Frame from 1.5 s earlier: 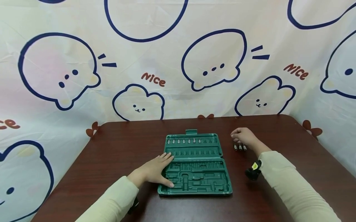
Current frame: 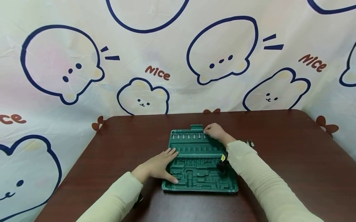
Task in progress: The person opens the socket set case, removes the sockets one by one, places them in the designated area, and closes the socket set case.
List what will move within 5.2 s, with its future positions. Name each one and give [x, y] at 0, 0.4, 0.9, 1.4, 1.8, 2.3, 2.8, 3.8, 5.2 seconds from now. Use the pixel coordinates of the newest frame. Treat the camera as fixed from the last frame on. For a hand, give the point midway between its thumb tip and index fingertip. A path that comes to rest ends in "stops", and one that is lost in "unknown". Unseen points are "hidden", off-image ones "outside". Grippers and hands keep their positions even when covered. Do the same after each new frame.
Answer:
small silver bit socket: [205, 136] [205, 137] [205, 136] [205, 136] [205, 136] [205, 137] [206, 136] [239, 131] [258, 144]
right hand: [200, 131] [201, 131] [201, 131] [202, 131] [201, 131] [201, 132] [202, 130] [237, 126] [252, 140]

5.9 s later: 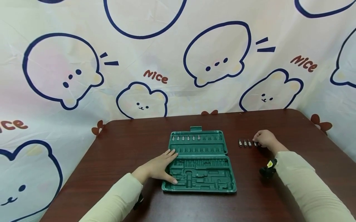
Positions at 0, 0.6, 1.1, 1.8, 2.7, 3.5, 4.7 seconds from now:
small silver bit socket: [199, 138] [199, 138] [199, 138] [199, 138] [198, 138] [199, 137] [212, 131]
right hand: [250, 139] [246, 135] [226, 134] [202, 131] [197, 134] [195, 134] [209, 127]

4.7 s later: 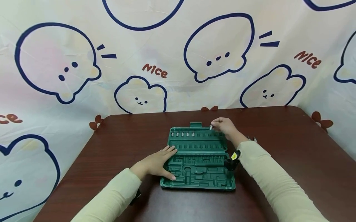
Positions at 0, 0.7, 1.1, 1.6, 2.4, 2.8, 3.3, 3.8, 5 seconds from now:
small silver bit socket: [211, 127] [240, 130] [255, 132] [261, 140] stops
right hand: [208, 123] [236, 124] [251, 126] [256, 134] [255, 137] [255, 137] [254, 133] [241, 128] [196, 127]

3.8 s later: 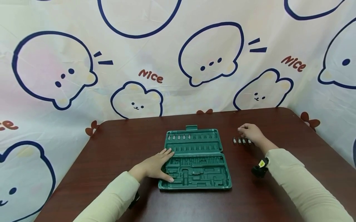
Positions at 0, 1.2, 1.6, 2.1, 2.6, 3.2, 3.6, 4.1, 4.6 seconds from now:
small silver bit socket: [190, 137] [190, 137] [190, 137] [189, 137] [189, 136] [189, 137] [189, 136] [189, 134] [196, 131]
right hand: [235, 129] [192, 129] [188, 134] [187, 132] [187, 131] [186, 133] [185, 133] [187, 128] [193, 125]

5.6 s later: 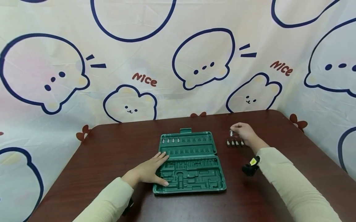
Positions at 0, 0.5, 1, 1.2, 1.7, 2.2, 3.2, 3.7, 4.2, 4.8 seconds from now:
small silver bit socket: [231, 133] [250, 136] [250, 140] stops
right hand: [227, 128] [245, 131] [244, 134] [245, 136] [245, 137] [245, 136] [215, 130] [194, 132] [178, 135] [174, 135]

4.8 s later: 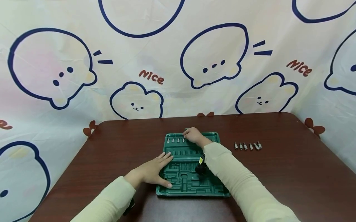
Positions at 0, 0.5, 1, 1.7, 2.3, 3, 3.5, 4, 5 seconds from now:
small silver bit socket: [184, 140] [183, 140] [184, 140] [185, 136] [196, 136] [228, 138] [256, 141] [266, 145] [264, 145]
right hand: [180, 135] [178, 135] [179, 136] [182, 131] [192, 131] [224, 132] [252, 134] [262, 138] [259, 140]

